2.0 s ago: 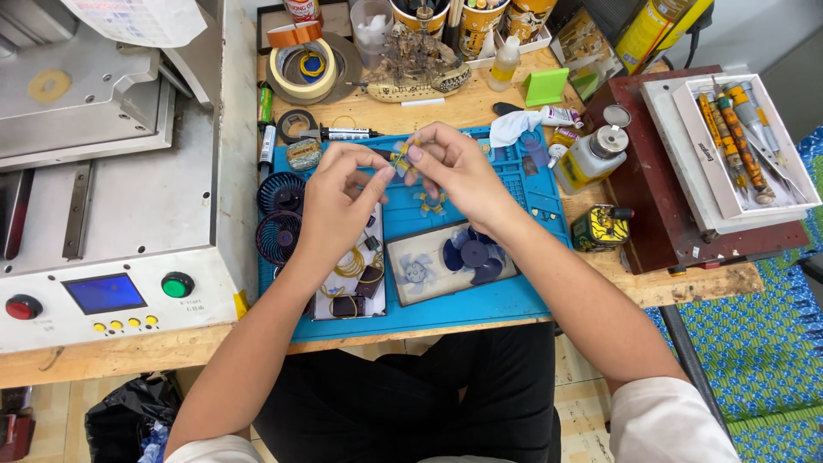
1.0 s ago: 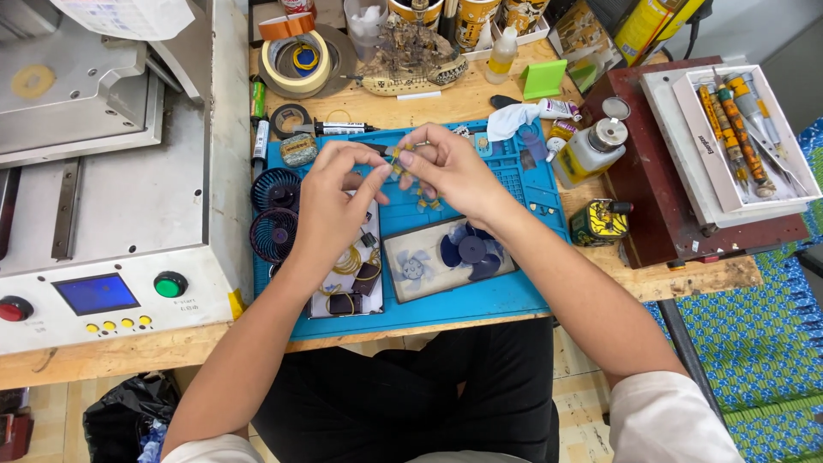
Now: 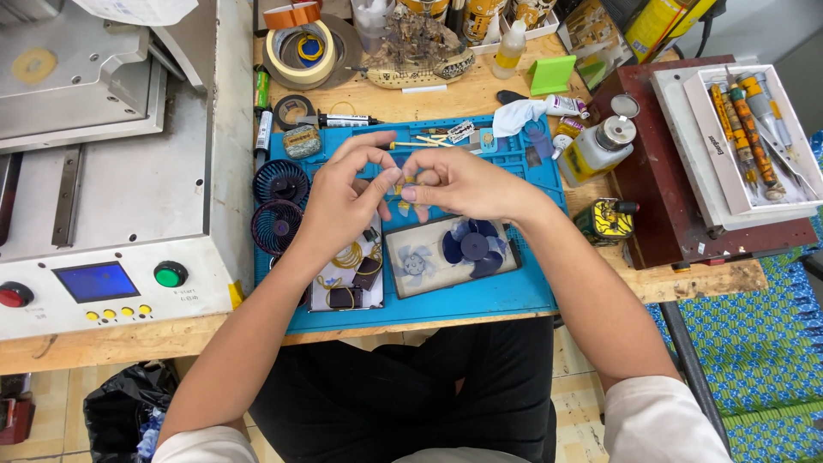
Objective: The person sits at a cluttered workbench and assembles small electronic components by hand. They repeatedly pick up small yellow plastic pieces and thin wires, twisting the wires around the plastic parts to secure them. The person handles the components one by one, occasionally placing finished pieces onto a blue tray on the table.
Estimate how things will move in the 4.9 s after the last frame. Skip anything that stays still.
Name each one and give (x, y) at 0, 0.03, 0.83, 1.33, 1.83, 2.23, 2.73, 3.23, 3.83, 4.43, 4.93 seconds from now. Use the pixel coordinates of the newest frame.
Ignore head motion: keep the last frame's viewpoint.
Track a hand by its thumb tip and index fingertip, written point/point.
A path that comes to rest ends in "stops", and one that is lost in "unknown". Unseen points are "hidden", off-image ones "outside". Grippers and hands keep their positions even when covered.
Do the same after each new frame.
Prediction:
translucent fan blade with yellow bands: (405, 183) (406, 182) (401, 151) (413, 147) (403, 174) (406, 168) (411, 153) (409, 170) (403, 155) (405, 153) (414, 154)
left hand: (389, 168)/(394, 173) (389, 168)/(395, 173) (385, 164)/(386, 157) (397, 174)/(395, 163) (382, 169)/(381, 164) (386, 176)/(386, 173) (395, 172)/(395, 168) (378, 160)/(384, 165) (381, 158)/(384, 160) (394, 173)/(393, 174) (405, 173)/(407, 175)
right hand: (405, 194)/(397, 191) (405, 194)/(397, 193) (405, 150)/(398, 144) (418, 133)/(405, 138) (398, 184)/(393, 169) (400, 177)/(394, 175) (411, 146)/(401, 140) (395, 177)/(389, 170) (397, 164)/(395, 152) (397, 155)/(396, 145) (414, 138)/(405, 140)

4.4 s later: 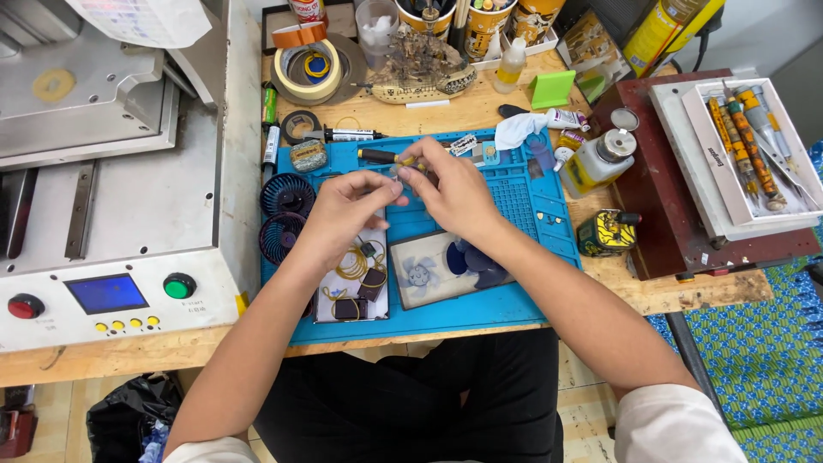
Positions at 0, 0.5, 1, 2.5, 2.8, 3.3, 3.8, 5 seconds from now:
translucent fan blade with yellow bands: (411, 166) (420, 167) (412, 191) (409, 165) stops
left hand: (401, 186)/(399, 186) (412, 186)/(414, 188) (404, 186)/(391, 187) (389, 173)/(392, 172) (388, 174)/(385, 161) (403, 182)/(388, 162) (404, 181)/(384, 155) (413, 193)/(378, 198)
right hand: (404, 168)/(402, 158) (420, 151)/(412, 154) (415, 183)/(400, 166) (408, 170)/(403, 158) stops

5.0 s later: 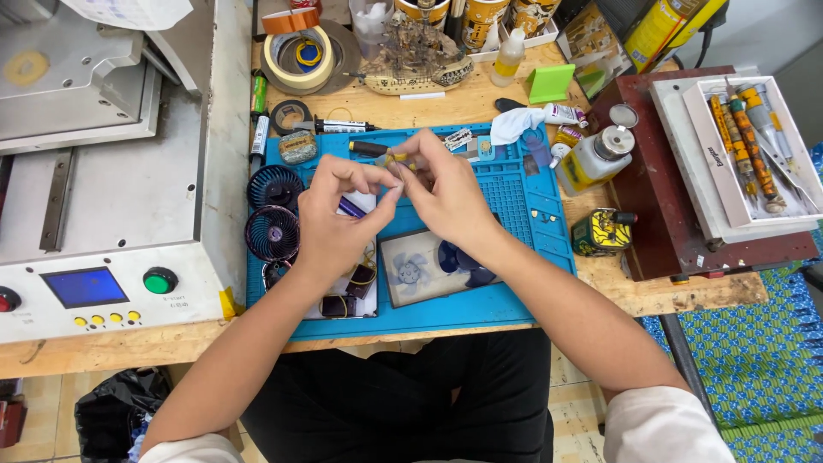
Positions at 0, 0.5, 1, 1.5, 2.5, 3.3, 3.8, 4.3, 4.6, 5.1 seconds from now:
translucent fan blade with yellow bands: (396, 162) (403, 153) (402, 189) (399, 167) (409, 141) (421, 133) (416, 138) (412, 143) (392, 162) (392, 160)
left hand: (401, 187)/(364, 192) (387, 183)/(384, 172) (384, 184)/(388, 183) (384, 180)/(383, 182) (349, 261)/(338, 259) (341, 251)/(338, 257) (342, 255)/(342, 260) (353, 240)/(344, 243) (375, 184)/(368, 180) (378, 175)/(371, 171)
right hand: (397, 161)/(393, 150) (411, 145)/(396, 142) (397, 193)/(393, 170) (399, 176)/(406, 168) (436, 116)/(396, 135) (439, 111)/(409, 129) (432, 119)/(404, 128) (428, 121)/(399, 137) (402, 147)/(384, 150) (392, 165)/(384, 155)

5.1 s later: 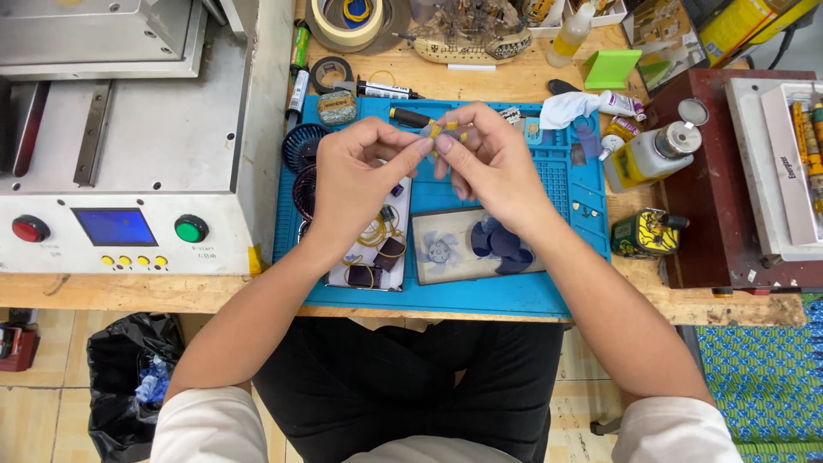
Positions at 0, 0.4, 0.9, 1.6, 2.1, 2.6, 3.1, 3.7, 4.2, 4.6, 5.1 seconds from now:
translucent fan blade with yellow bands: (444, 132) (450, 129) (457, 125) (452, 128) (457, 126) (445, 171) (444, 155) (483, 112) (475, 170) (483, 169) (483, 169)
left hand: (427, 146)/(420, 142) (429, 148)/(432, 144) (427, 144)/(414, 131) (431, 142)/(430, 139) (450, 165)/(458, 163) (429, 172)/(429, 165) (424, 166)/(424, 169) (406, 138)/(402, 139) (422, 218)/(410, 212) (395, 182)/(352, 190) (378, 243)/(376, 226)
right hand: (442, 137)/(434, 126) (443, 135)/(438, 135) (459, 119)/(449, 116) (452, 129)/(444, 127) (458, 126)/(453, 123) (446, 163)/(442, 155) (441, 165)/(444, 152) (488, 107)/(500, 106) (476, 159)/(481, 151) (441, 259)/(430, 231) (442, 261)/(426, 231)

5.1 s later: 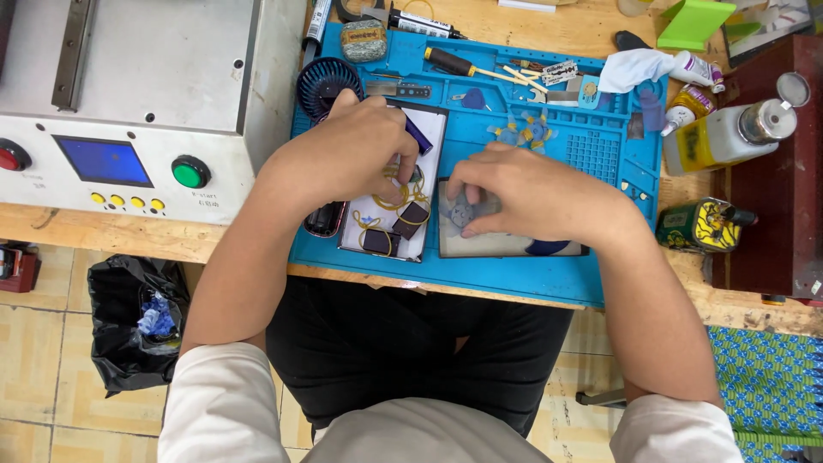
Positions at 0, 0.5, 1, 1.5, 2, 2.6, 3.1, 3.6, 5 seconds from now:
translucent pale blue fan blade: (468, 210) (480, 119) (520, 87) (491, 105) (512, 104) (524, 108) (483, 132) (493, 141) (482, 127)
short yellow rubber band piece: hidden hidden hidden (450, 98) (473, 105) (501, 114) hidden hidden (464, 133)
left hand: (397, 207)/(397, 187) (401, 190)/(395, 196) (406, 161)/(393, 159) (444, 83)/(451, 62) (474, 111)/(485, 86) (477, 125)/(487, 110) (461, 98)/(470, 99) (470, 123)/(469, 115) (457, 106)/(464, 104)
right hand: (468, 234)/(454, 199) (476, 148)/(486, 114) (500, 103)/(525, 71) (479, 126)/(481, 84) (490, 114)/(489, 88) (519, 122)/(512, 71) (472, 152)/(477, 113) (470, 155)/(466, 134) (470, 155)/(471, 96)

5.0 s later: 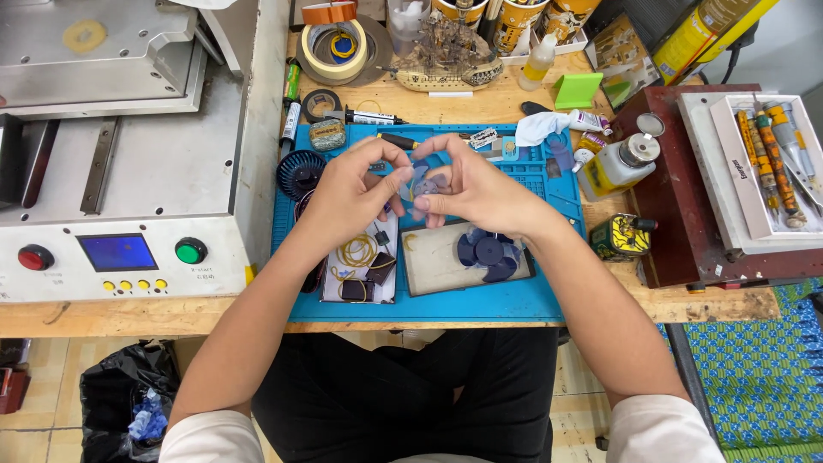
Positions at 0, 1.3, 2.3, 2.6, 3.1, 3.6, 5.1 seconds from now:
translucent pale blue fan blade: (423, 184) (426, 176) (420, 164) (420, 165) (435, 152) (431, 156) (438, 181)
short yellow rubber band piece: (410, 190) (414, 183) hidden hidden (420, 148) (419, 159) hidden
left hand: (401, 172)/(407, 169) (401, 170)/(402, 168) (403, 166)/(396, 150) (405, 167)/(396, 149) (402, 163)/(404, 155) (407, 166)/(409, 159) (422, 184)/(424, 182)
right hand: (417, 206)/(412, 163) (426, 182)/(401, 143) (409, 178)/(403, 150) (409, 176)/(401, 151) (428, 155)/(421, 141) (430, 162)/(419, 145) (431, 194)/(425, 179)

